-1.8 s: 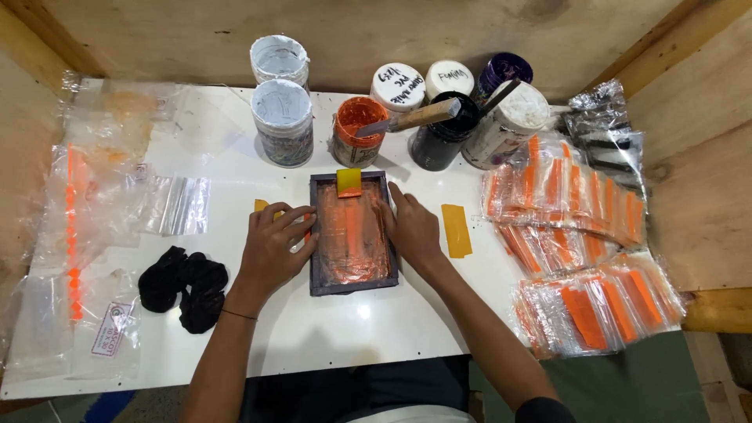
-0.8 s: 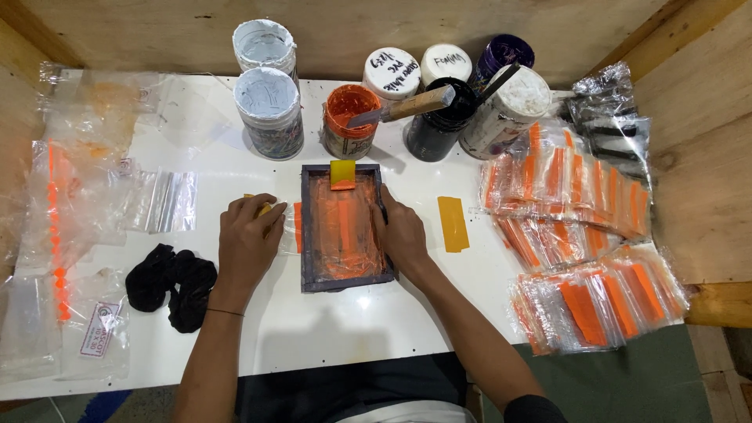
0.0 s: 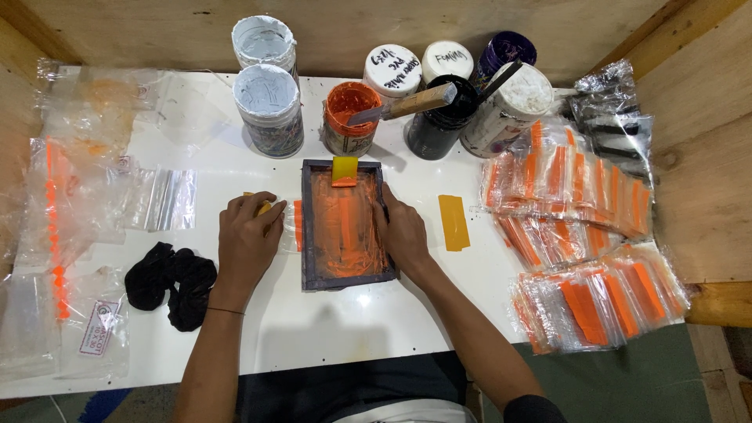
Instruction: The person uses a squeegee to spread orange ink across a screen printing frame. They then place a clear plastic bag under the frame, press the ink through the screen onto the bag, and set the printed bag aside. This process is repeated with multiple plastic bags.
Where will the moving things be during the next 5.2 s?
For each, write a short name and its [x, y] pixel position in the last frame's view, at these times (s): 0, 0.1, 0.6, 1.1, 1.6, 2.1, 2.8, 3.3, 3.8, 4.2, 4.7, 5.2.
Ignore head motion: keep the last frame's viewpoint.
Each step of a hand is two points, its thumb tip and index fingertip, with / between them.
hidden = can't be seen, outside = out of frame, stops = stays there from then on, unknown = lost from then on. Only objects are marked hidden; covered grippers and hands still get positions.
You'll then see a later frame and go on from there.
dark wooden screen printing frame: [348, 224] [349, 224] [349, 223] [360, 225] [393, 223] stops
small yellow squeegee: [344, 170] [344, 170] [344, 170] [344, 170] [344, 170] [344, 170] [344, 170] [344, 170] [382, 173] [384, 193] [385, 229] [390, 259]
clear plastic bag strip with orange stripes: [296, 226] [296, 226] [297, 226] [304, 226] [334, 227] stops
left hand: [281, 215]/[284, 203] [281, 216]/[284, 203] [281, 215]/[284, 203] [280, 214]/[282, 203] [279, 215]/[279, 205] [280, 214]/[280, 205] [356, 255]/[351, 249] [372, 286]/[378, 282] [374, 286]/[376, 281] stops
right hand: [375, 203]/[383, 185] [375, 204]/[383, 184] [375, 203]/[383, 185] [385, 201]/[393, 181] [421, 202]/[427, 184] [418, 204]/[424, 186] [412, 204]/[425, 183] [417, 188]/[421, 173] [386, 174]/[385, 161] [389, 199]/[384, 193] [398, 238]/[386, 231] [406, 264]/[393, 254]

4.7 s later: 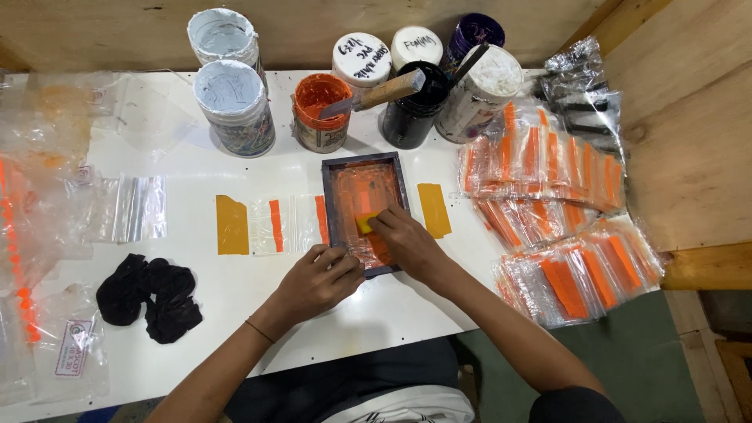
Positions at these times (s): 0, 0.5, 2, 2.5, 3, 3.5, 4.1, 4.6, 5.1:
small yellow squeegee: [365, 223] [373, 253] [367, 168] stops
left hand: [362, 278]/[358, 273] [363, 278]/[358, 273] [361, 278]/[359, 274] [364, 277]/[361, 272] [249, 210]/[253, 196] [253, 215]/[259, 206] stops
right hand: [380, 231]/[368, 225] [390, 257]/[376, 247] [401, 173]/[401, 161] [391, 182]/[399, 168] [392, 184]/[398, 168] [396, 182]/[399, 166] stops

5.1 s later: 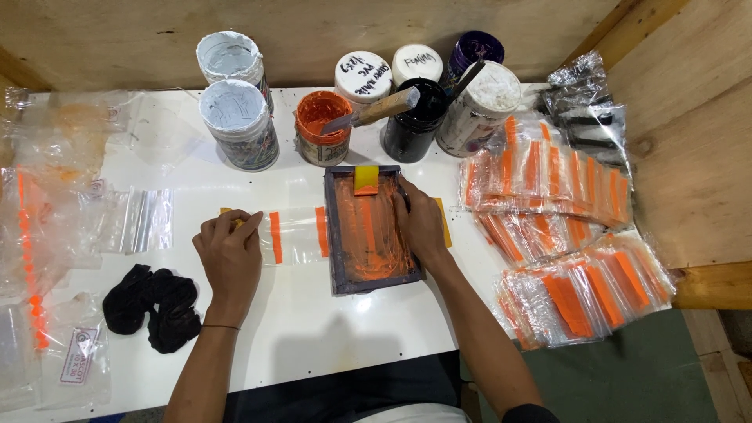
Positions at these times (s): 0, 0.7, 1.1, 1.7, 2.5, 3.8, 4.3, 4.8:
dark wooden screen printing frame: [372, 229] [382, 230] [405, 223] [395, 231] stops
small yellow squeegee: [367, 180] [367, 180] [367, 180] [367, 180] [367, 180] [382, 182] [384, 187] [386, 206]
left hand: [254, 227]/[257, 216] [251, 226]/[256, 217] [243, 231]/[249, 220] [231, 230]/[232, 222] [302, 240]/[307, 241] [392, 299]/[408, 292] stops
right hand: [394, 193]/[398, 177] [405, 194]/[410, 178] [431, 193]/[436, 176] [420, 195]/[422, 180] [414, 196]/[425, 179] [391, 183]/[386, 164] [390, 185]/[385, 177] [386, 216]/[388, 209]

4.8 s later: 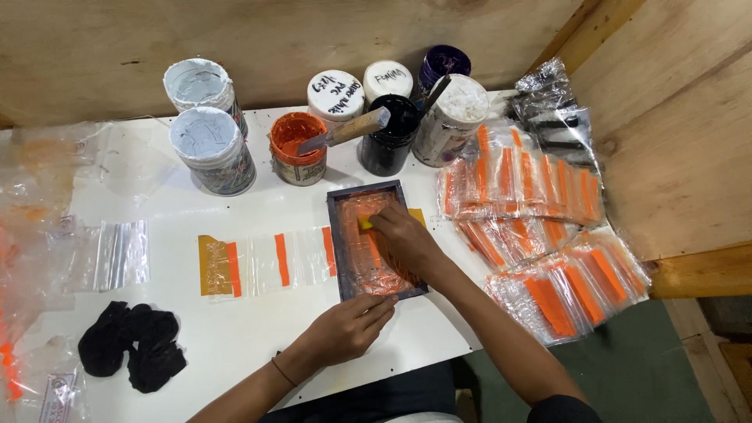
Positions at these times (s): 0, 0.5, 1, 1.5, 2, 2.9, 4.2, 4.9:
small yellow squeegee: [367, 222] [372, 252] [379, 282] [381, 277] [364, 201] [371, 193] stops
left hand: [378, 316]/[393, 310] [382, 323]/[393, 310] [383, 313]/[392, 307] [382, 316]/[390, 310] [378, 315]/[388, 312] [355, 297]/[368, 299] [215, 234]/[214, 225] [214, 232]/[212, 224]
right hand: [368, 232]/[370, 224] [385, 271]/[375, 254] [397, 286]/[381, 282] [392, 279]/[386, 276] [381, 204]/[366, 201] [397, 204]/[399, 182] [403, 207]/[402, 186] [403, 203]/[403, 184]

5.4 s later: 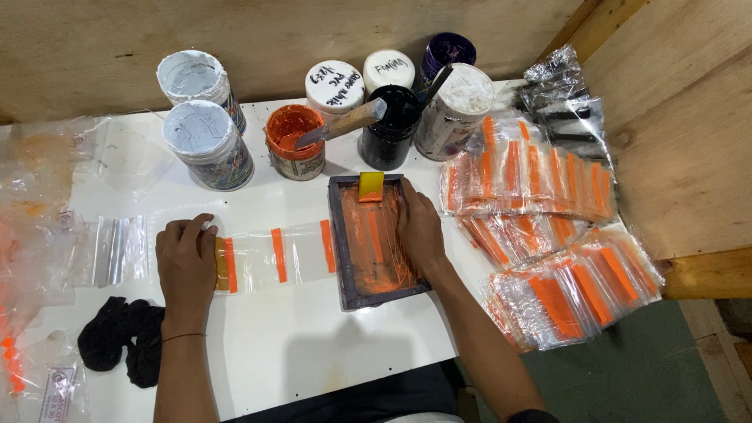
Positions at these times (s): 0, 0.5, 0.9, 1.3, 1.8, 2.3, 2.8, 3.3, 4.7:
dark wooden screen printing frame: [377, 241] [377, 241] [378, 241] [378, 241] [376, 246] [350, 323] [344, 322] stops
clear plastic bag strip with orange stripes: [302, 251] [302, 252] [301, 251] [302, 250] [303, 251] [303, 247] [301, 250] [303, 248] [317, 222]
right hand: [402, 199]/[402, 178] [403, 198]/[401, 178] [402, 197]/[402, 177] [402, 197]/[400, 177] [397, 195]/[397, 173] [313, 283]/[281, 282] [326, 262]/[312, 256] [378, 223]/[374, 210] [394, 191]/[390, 179]

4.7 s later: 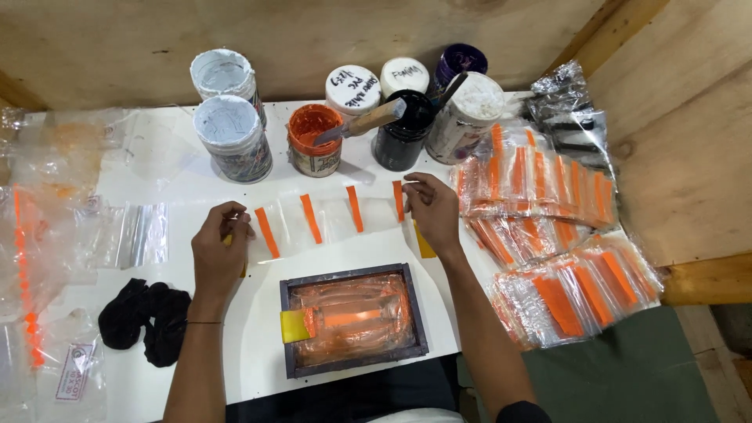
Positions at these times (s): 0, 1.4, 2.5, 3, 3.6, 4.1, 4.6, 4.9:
clear plastic bag strip with orange stripes: [333, 216] [606, 297] [567, 294] stops
left hand: [244, 218]/[244, 213] [525, 310]/[533, 309] [538, 309]/[541, 295] [525, 312]/[529, 299] [517, 308]/[522, 298] [445, 284]/[449, 275] [169, 230]/[172, 217] [138, 222]/[146, 212]
right hand: [408, 190]/[405, 178] [732, 268]/[724, 266] [654, 249]/[640, 261] [644, 255]/[640, 255] [606, 277]/[594, 285] [504, 242]/[498, 241] [252, 233]/[246, 228] [189, 232]/[182, 224]

